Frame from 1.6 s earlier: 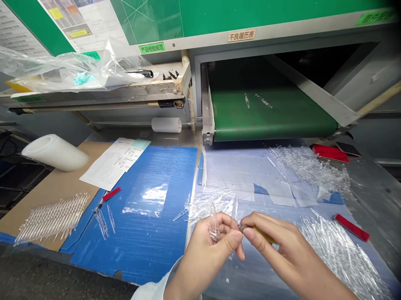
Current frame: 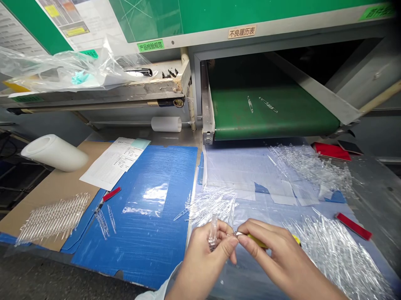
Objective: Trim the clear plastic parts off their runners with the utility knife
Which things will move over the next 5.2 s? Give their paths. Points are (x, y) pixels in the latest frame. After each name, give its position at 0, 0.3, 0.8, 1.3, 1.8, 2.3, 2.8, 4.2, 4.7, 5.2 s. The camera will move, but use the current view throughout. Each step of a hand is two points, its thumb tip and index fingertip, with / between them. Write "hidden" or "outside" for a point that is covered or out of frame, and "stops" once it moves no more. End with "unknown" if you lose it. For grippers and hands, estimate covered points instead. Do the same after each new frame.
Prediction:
yellow and black utility knife: (263, 243) (268, 233) (258, 217) (270, 233) (274, 242) (278, 252) (279, 252) hidden (324, 233) (307, 241)
clear plastic part: (214, 232) (214, 206) hidden hidden hidden hidden hidden hidden hidden hidden
clear plastic part: hidden hidden (234, 214) (243, 244) (238, 240) (244, 239) (245, 238) (246, 236) hidden hidden
left hand: (239, 235)/(235, 244) (216, 213)/(217, 223) (235, 224)/(236, 228) (236, 214)/(244, 230) (253, 237)/(248, 240) (249, 238)/(246, 245) (255, 240)/(248, 246) (261, 249)/(252, 265) (256, 232)/(255, 228) (291, 251)/(285, 259)
right hand: (238, 236)/(243, 256) (238, 225)/(240, 235) (238, 208)/(240, 214) (241, 205)/(250, 217) (255, 211)/(251, 222) (250, 238)/(255, 258) (250, 237)/(257, 260) (282, 226)/(277, 233) (292, 222)/(304, 238) (283, 231)/(281, 240)

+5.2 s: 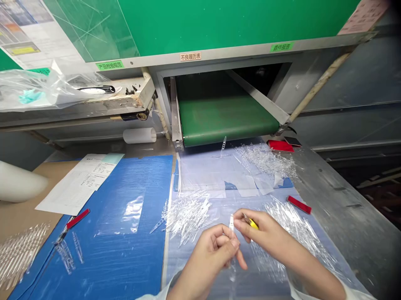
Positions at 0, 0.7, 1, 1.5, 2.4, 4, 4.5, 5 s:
yellow and black utility knife: (254, 225) (250, 241) (248, 250) (246, 250) (242, 246) (239, 167) (321, 256) (263, 253)
clear plastic part: (232, 238) (220, 261) (219, 247) (217, 246) (216, 234) hidden hidden hidden
clear plastic part: hidden hidden hidden hidden hidden hidden (256, 241) (237, 234)
left hand: (240, 236)/(238, 245) (231, 240)/(229, 246) (226, 240)/(223, 250) (222, 241)/(222, 252) (220, 239)/(217, 259) (209, 212)/(223, 218) unknown
right hand: (236, 220)/(238, 229) (231, 225)/(236, 241) (225, 242)/(234, 264) (223, 244)/(230, 264) (221, 242)/(223, 256) (228, 176)/(227, 178) (292, 260)/(270, 249) (238, 229)/(237, 235)

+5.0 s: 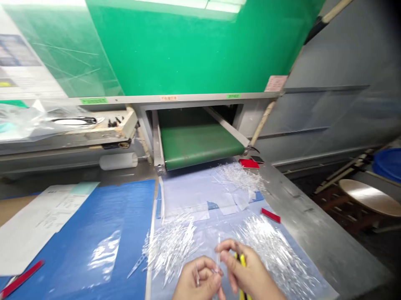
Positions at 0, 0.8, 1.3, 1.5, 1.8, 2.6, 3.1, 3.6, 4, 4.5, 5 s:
yellow and black utility knife: (242, 268) (234, 270) (229, 271) (230, 269) (232, 267) (232, 241) (231, 251) (233, 246) (231, 248) (240, 240) (235, 249)
clear plastic part: (219, 254) (203, 269) (205, 265) (206, 265) (207, 264) hidden hidden hidden hidden hidden hidden
clear plastic part: hidden hidden hidden hidden hidden hidden hidden (216, 277) (218, 281) (204, 251) (201, 263)
left hand: (222, 268)/(217, 273) (208, 259)/(207, 263) (207, 259)/(207, 274) (208, 260)/(208, 276) (209, 261)/(209, 279) (209, 270)/(210, 280) (181, 249)/(188, 249) (217, 266)/(225, 273) (221, 273)/(226, 277) (200, 247)/(211, 252) (201, 246)/(206, 252)
right hand: (219, 248)/(220, 256) (213, 244)/(212, 256) (209, 267)/(221, 290) unknown

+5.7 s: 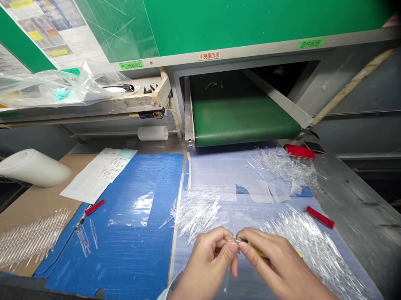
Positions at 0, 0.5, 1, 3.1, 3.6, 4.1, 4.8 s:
yellow and black utility knife: (262, 254) (260, 251) hidden (316, 238) (275, 170) (270, 194) (269, 255)
clear plastic part: hidden hidden hidden hidden (249, 164) (249, 191) (255, 225)
left hand: (241, 239)/(236, 257) (237, 241)/(232, 263) (243, 251)/(235, 272) unknown
right hand: (239, 243)/(250, 267) (238, 244)/(243, 259) (270, 213)/(268, 223) (299, 232)/(306, 241) (253, 169)/(256, 167) (249, 190)/(251, 197) (245, 219)/(248, 230)

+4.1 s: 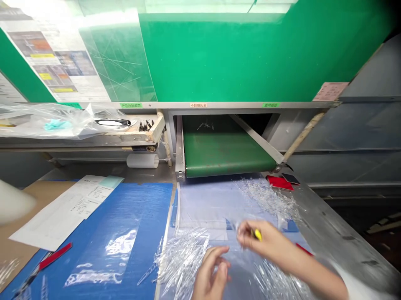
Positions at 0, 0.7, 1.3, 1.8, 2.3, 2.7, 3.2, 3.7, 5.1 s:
yellow and black utility knife: (258, 235) outside (268, 290) (266, 282) outside outside outside outside (315, 287)
clear plastic part: (238, 232) (246, 278) (246, 291) outside (205, 270) (221, 293) (222, 293) (223, 291) hidden
right hand: (238, 230)/(240, 238) (236, 271)/(239, 284) (244, 248)/(242, 255) (245, 270)/(240, 266) outside (230, 297)/outside outside outside (292, 275)/(300, 284)

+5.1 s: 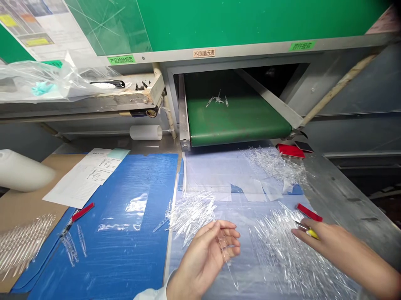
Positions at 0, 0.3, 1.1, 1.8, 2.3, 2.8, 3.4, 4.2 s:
yellow and black utility knife: (313, 234) (264, 276) (256, 233) (261, 251) (258, 250) (254, 248) (263, 221) (299, 180)
clear plastic part: (228, 261) (229, 260) (227, 261) (226, 244) (226, 240) (225, 237) hidden hidden
left hand: (224, 219)/(233, 226) (221, 218)/(232, 223) (237, 238)/(238, 242) (231, 242)/(229, 259) (230, 244)/(227, 262) (231, 245)/(224, 265) (228, 251)/(224, 268) (187, 213)/(189, 221)
right hand: (292, 225)/(299, 232) (238, 270)/(249, 293) (243, 227)/(237, 234) (231, 246)/(239, 268) (232, 245)/(240, 263) (233, 245)/(235, 260) (256, 218)/(258, 233) (281, 175)/(277, 177)

